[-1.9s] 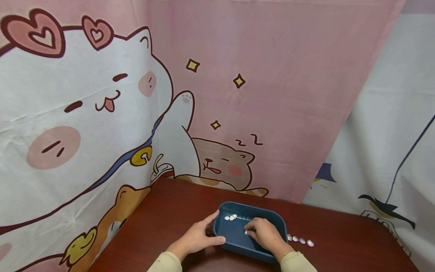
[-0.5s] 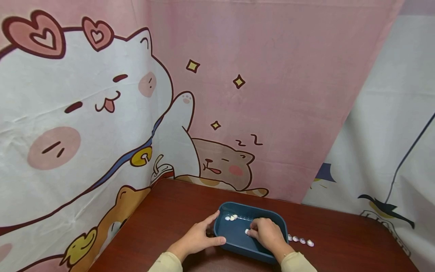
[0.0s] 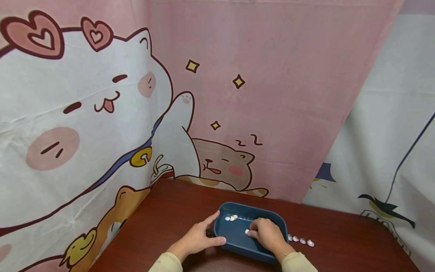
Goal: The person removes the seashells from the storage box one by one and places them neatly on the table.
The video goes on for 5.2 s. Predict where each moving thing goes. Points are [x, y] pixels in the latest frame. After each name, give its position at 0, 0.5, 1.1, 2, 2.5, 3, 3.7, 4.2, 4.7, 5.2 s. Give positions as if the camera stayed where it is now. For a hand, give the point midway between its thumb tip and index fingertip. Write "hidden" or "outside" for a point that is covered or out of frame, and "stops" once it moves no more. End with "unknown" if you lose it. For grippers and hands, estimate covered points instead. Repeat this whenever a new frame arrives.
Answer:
right hand: [254, 233] [253, 231] [255, 224] [332, 250] [324, 247] [327, 250] [322, 245] stops

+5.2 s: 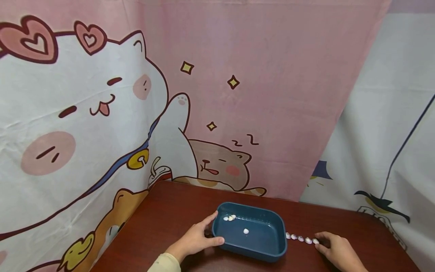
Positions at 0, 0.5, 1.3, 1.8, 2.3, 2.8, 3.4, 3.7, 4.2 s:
right hand: [320, 244] [320, 244] [252, 230] [247, 230] [246, 232] [245, 233] [245, 231] [248, 229] [245, 232]

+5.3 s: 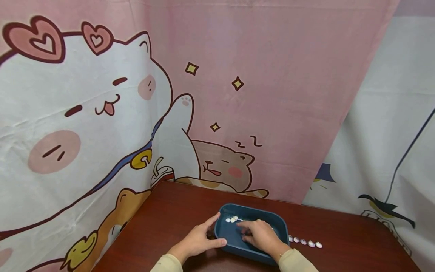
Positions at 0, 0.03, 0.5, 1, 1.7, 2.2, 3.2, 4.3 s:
dark blue storage box: [251, 233] [251, 233] [251, 233] [251, 233] [244, 230] [241, 227] stops
small purple and white seashell: [243, 236] [243, 236] [250, 226] [337, 242] [328, 247] [326, 245] stops
left hand: [228, 227] [228, 227] [228, 228] [228, 227] [223, 229] [217, 225] [217, 220] [217, 221]
right hand: [244, 234] [244, 234] [254, 220] [341, 236] [331, 241] [329, 240] [331, 244] [332, 244]

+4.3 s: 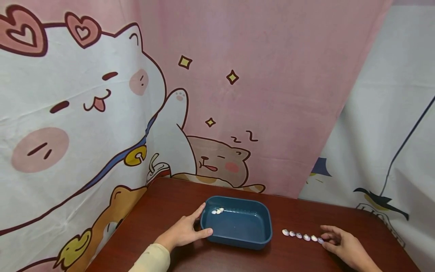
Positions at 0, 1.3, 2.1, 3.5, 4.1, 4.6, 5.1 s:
small cream seashell: [218, 211] [218, 211] [217, 224] [214, 230] [214, 230] [229, 214] [270, 225]
right hand: [327, 237] [223, 215] [224, 226] [219, 229] [218, 231] [237, 217] unknown

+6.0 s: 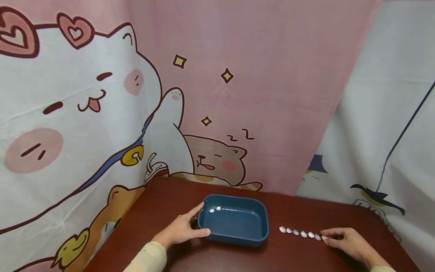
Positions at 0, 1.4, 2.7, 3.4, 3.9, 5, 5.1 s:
small grayish white seashell: [218, 208] [218, 208] [217, 209] [228, 221] stops
right hand: [326, 238] [327, 238] [224, 215] [232, 222] stops

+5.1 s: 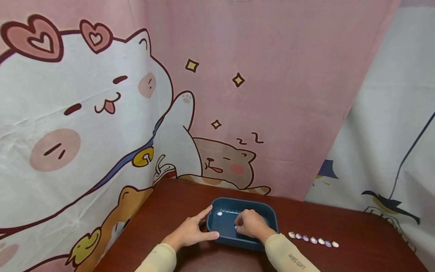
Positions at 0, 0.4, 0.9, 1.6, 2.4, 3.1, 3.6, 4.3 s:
small grayish white seashell: [236, 227] [252, 213] [354, 246] [343, 245] stops
right hand: [241, 229] [258, 216] [356, 249] [346, 248] [345, 246] [346, 246] [344, 221] [228, 216]

